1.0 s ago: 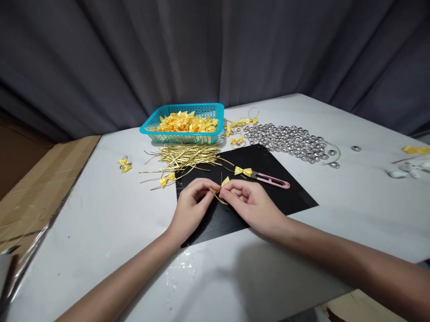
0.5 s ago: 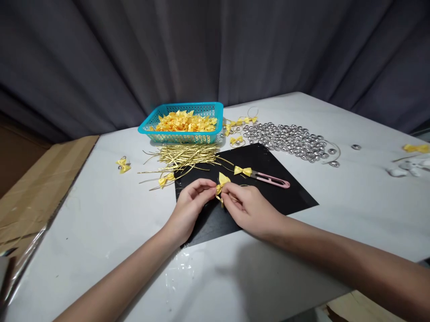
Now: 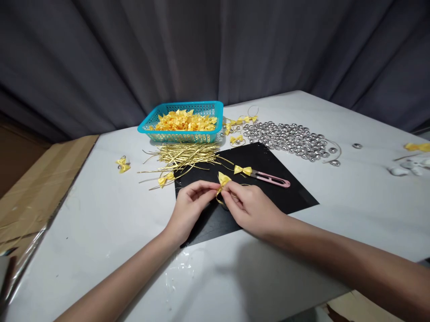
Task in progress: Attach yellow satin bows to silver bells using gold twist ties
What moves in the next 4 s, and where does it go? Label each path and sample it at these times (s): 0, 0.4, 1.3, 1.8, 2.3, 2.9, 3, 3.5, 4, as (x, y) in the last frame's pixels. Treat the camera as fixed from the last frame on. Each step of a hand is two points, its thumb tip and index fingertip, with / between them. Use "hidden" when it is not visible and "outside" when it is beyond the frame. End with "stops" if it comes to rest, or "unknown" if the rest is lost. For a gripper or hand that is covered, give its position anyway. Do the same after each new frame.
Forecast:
yellow satin bow with gold twist tie: (222, 184) (222, 186) (222, 185) (221, 187) (219, 186) (217, 185) (218, 187) (239, 208) (242, 222)
left hand: (219, 190)/(220, 187) (216, 190)/(219, 191) (221, 188)/(222, 183) (221, 188)/(223, 190) (218, 188)/(219, 190) (218, 185)/(218, 187) (220, 185)/(220, 188) (237, 208)/(239, 211) (240, 218)/(242, 222)
right hand: (224, 194)/(231, 204) (227, 196)/(226, 199) (227, 191)/(226, 193) (225, 197)/(228, 201) (221, 194)/(226, 200) (220, 191)/(237, 196) (229, 189)/(239, 195) (230, 190)/(230, 192) (226, 191)/(228, 195)

